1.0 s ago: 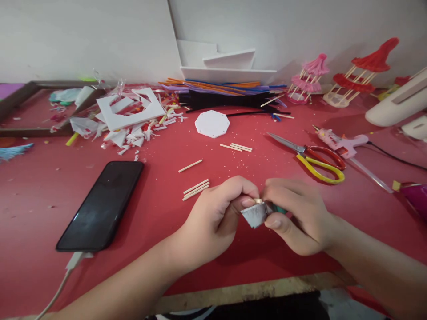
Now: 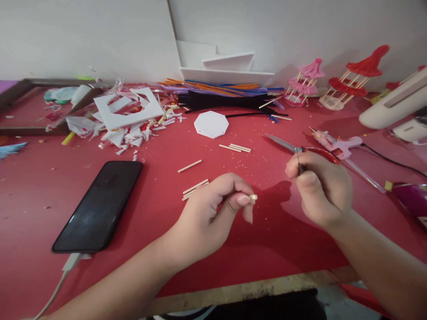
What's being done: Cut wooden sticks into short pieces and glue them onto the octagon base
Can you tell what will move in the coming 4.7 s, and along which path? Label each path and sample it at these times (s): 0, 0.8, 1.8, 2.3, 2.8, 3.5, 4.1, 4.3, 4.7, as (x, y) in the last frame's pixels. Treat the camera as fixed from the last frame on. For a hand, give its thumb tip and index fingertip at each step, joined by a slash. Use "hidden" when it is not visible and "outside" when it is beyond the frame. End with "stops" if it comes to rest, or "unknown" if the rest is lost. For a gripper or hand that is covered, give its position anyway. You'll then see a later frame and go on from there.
craft knife with teal handle: (299, 167) (266, 204) (287, 163) (289, 216) (270, 229) (262, 188) (259, 195) (261, 196) (262, 200)
short wooden stick: (252, 197) (256, 198) (266, 215) (260, 197) (244, 181) (247, 184) (249, 187) (251, 188) (252, 192)
left hand: (251, 196)/(254, 211) (245, 200)/(258, 206) (255, 209)/(263, 225) (257, 194)/(257, 203) (255, 189)/(254, 197) (251, 192)/(255, 193) (241, 196)/(250, 192) (240, 195)/(252, 191) (237, 195)/(253, 198)
right hand: (299, 170)/(293, 182) (268, 216)/(272, 213) (285, 170)/(287, 183) (258, 206)/(259, 194) (251, 215)/(255, 216) (259, 199)/(259, 192) (255, 206)/(255, 195) (257, 206)/(255, 195) (260, 211)/(262, 205)

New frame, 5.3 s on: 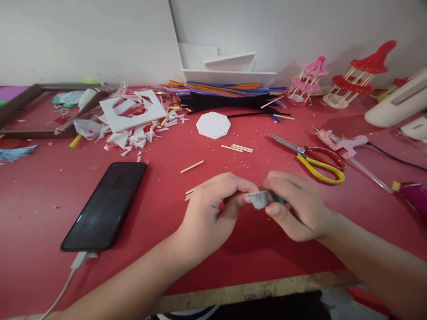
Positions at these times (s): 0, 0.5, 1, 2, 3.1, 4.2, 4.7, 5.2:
craft knife with teal handle: (270, 197) (267, 206) (267, 205) (285, 168) (266, 208) (267, 208) (267, 204) (266, 210)
short wooden stick: (255, 194) (257, 195) (258, 196) (265, 215) (258, 197) (257, 202) (255, 195) (258, 199)
left hand: (247, 191)/(256, 201) (247, 196)/(258, 206) (247, 197)/(258, 206) (251, 203)/(263, 219) (253, 197)/(260, 204) (236, 200)/(256, 209) (242, 196)/(255, 206) (248, 199)/(258, 209)
right hand: (264, 209)/(271, 207) (264, 216)/(279, 217) (263, 215)/(281, 216) (279, 179)/(290, 192) (263, 219)/(280, 219) (265, 216)/(286, 220) (262, 214)/(277, 218) (263, 220)/(282, 222)

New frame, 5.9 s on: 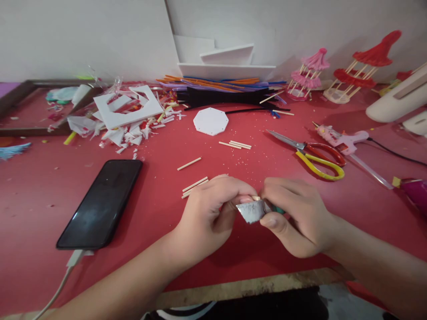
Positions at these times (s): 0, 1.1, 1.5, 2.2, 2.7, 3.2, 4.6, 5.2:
craft knife with teal handle: (264, 208) (263, 198) (262, 202) (268, 174) (264, 200) (266, 209) (264, 212) (286, 202)
short wooden stick: (255, 197) (252, 189) (252, 193) (267, 228) (253, 192) (257, 201) (256, 202) (249, 188)
left hand: (244, 198)/(254, 208) (235, 193)/(251, 195) (231, 197)/(251, 198) (247, 209)/(264, 230) (240, 196)/(253, 197) (245, 199)/(258, 207) (249, 200)/(255, 210) (251, 189)/(253, 195)
right hand: (259, 220)/(281, 221) (257, 208)/(269, 210) (256, 213)/(272, 213) (269, 185)/(283, 196) (259, 211)/(272, 211) (264, 218)/(281, 218) (259, 227)/(281, 223) (251, 226)/(259, 182)

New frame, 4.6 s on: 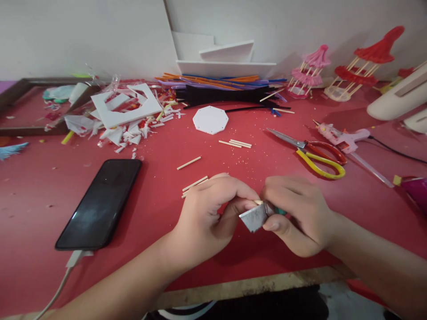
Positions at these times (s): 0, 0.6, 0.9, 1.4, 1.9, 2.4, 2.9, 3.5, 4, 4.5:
craft knife with teal handle: (266, 212) (287, 201) (280, 216) (278, 215) (295, 213) (293, 223) (293, 227) stops
short wooden stick: (258, 202) (250, 187) (247, 199) (252, 198) (260, 192) (258, 211) (259, 214) stops
short wooden stick: (189, 163) (189, 163) (189, 163) (189, 163) (202, 154) (251, 211) (253, 215) stops
left hand: (250, 199)/(256, 209) (252, 189)/(254, 194) (259, 187)/(258, 192) (193, 154)/(195, 151) (203, 159)/(208, 160) (261, 204)/(265, 208) (265, 210)/(260, 213) stops
right hand: (260, 227)/(282, 223) (253, 225)/(260, 182) (248, 221)/(250, 180) (250, 213)/(255, 176) (253, 212)/(265, 166) (254, 241)/(251, 180) (254, 248)/(253, 179) (255, 239)/(253, 186) (252, 239)/(252, 189) (253, 241)/(250, 186)

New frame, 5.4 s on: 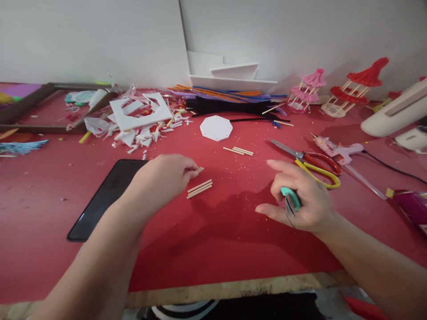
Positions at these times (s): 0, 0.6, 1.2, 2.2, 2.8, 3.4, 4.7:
craft knife with teal handle: (290, 204) (260, 197) (245, 145) (280, 192) (288, 211) (292, 209) (288, 212)
short wooden stick: (216, 193) (197, 184) stops
short wooden stick: (199, 170) (203, 155) (209, 147) (243, 192) (257, 204) (258, 204) (255, 203)
short wooden stick: (234, 151) (234, 151) (232, 151) (248, 198) (262, 200) stops
left hand: (195, 171)/(195, 176) (200, 157)/(204, 159) (211, 153)/(212, 152) (253, 188)/(243, 178) (267, 202)/(253, 182) (268, 203)/(254, 182) (265, 200)/(242, 185)
right hand: (259, 206)/(262, 170) (251, 190)/(257, 193) (239, 152)/(241, 152) (254, 214)/(254, 173) (255, 238)/(256, 182) stops

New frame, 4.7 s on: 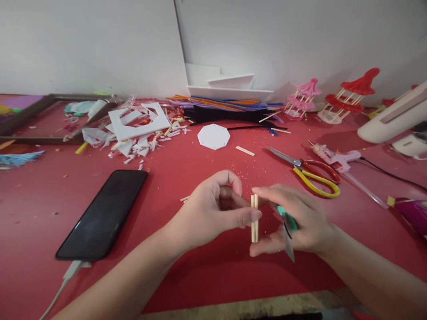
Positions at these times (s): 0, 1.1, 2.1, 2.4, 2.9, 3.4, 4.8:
craft knife with teal handle: (288, 228) (275, 217) (264, 204) (265, 204) (266, 207) (272, 191) (264, 206)
short wooden stick: (253, 219) (194, 174) stops
short wooden stick: (257, 219) (246, 201) (257, 196) (259, 197) (258, 200) (247, 193) (258, 199)
left hand: (263, 215)/(240, 198) (257, 196)/(255, 197) (244, 205)/(257, 208) (243, 206)/(259, 210) (237, 208)/(258, 211) (241, 193)/(248, 207) (237, 208)/(257, 209)
right hand: (255, 256)/(254, 193) (251, 242)/(254, 185) (261, 215)/(273, 216) (260, 213)/(274, 216) (260, 218)/(279, 221) (269, 195)/(278, 206) (259, 214)/(276, 220)

